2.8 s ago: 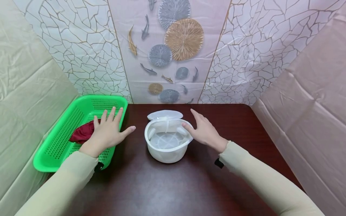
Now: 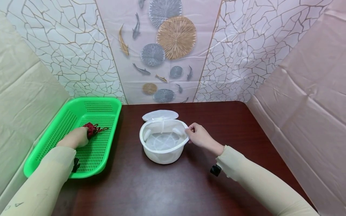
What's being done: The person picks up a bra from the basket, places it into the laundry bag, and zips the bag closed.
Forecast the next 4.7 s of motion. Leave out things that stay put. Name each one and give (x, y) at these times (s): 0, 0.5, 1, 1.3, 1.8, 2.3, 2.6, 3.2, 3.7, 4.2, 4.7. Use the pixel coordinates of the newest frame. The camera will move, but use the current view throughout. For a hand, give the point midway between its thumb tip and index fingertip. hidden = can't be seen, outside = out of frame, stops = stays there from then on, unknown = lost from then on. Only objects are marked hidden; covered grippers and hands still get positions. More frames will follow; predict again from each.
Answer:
dark red bra: hidden (90, 129) (95, 123) (104, 114) (130, 109) (150, 114) (160, 120) (167, 131) (171, 140) stops

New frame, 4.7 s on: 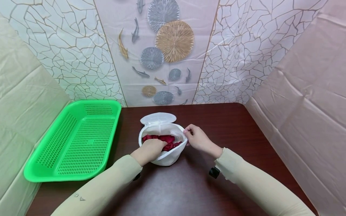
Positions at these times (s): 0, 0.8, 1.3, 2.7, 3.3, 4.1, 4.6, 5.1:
left hand: (166, 148) (161, 139) (150, 129) (145, 129) (146, 132) (148, 136) stops
right hand: (188, 132) (187, 132) (187, 132) (190, 130) (190, 130) (181, 117) (178, 124) (176, 124)

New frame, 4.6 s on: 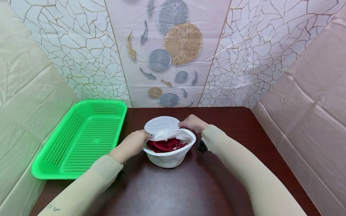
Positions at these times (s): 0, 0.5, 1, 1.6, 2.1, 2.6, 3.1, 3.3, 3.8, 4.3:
left hand: (154, 138) (155, 138) (155, 137) (155, 138) (156, 138) (157, 131) (152, 116) stops
right hand: (183, 126) (181, 127) (182, 124) (184, 118) (185, 117) (188, 115) (189, 113) stops

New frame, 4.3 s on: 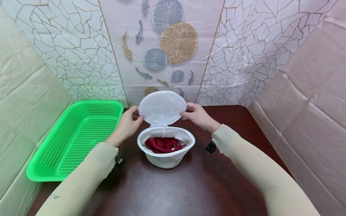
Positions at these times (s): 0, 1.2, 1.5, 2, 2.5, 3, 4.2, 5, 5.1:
left hand: (147, 115) (148, 128) (148, 132) (147, 133) (150, 129) (153, 130) (158, 124) stops
right hand: (183, 112) (185, 123) (186, 127) (185, 125) (180, 127) (180, 130) (174, 126) (177, 126) (177, 126)

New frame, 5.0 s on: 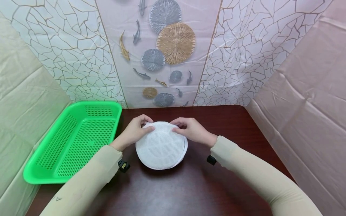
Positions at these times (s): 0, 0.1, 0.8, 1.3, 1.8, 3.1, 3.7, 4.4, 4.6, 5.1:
right hand: (175, 127) (176, 126) (167, 120) (167, 122) (168, 123) (172, 121) (171, 123) (172, 124) stops

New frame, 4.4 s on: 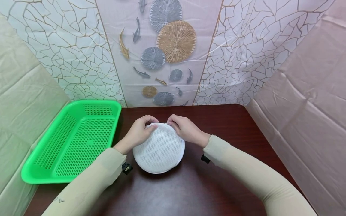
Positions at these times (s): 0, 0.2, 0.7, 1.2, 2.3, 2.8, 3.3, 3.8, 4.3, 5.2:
left hand: (161, 124) (158, 123) (156, 121) (153, 119) (161, 121) (160, 123) (156, 122) (152, 120) (159, 121) (162, 125)

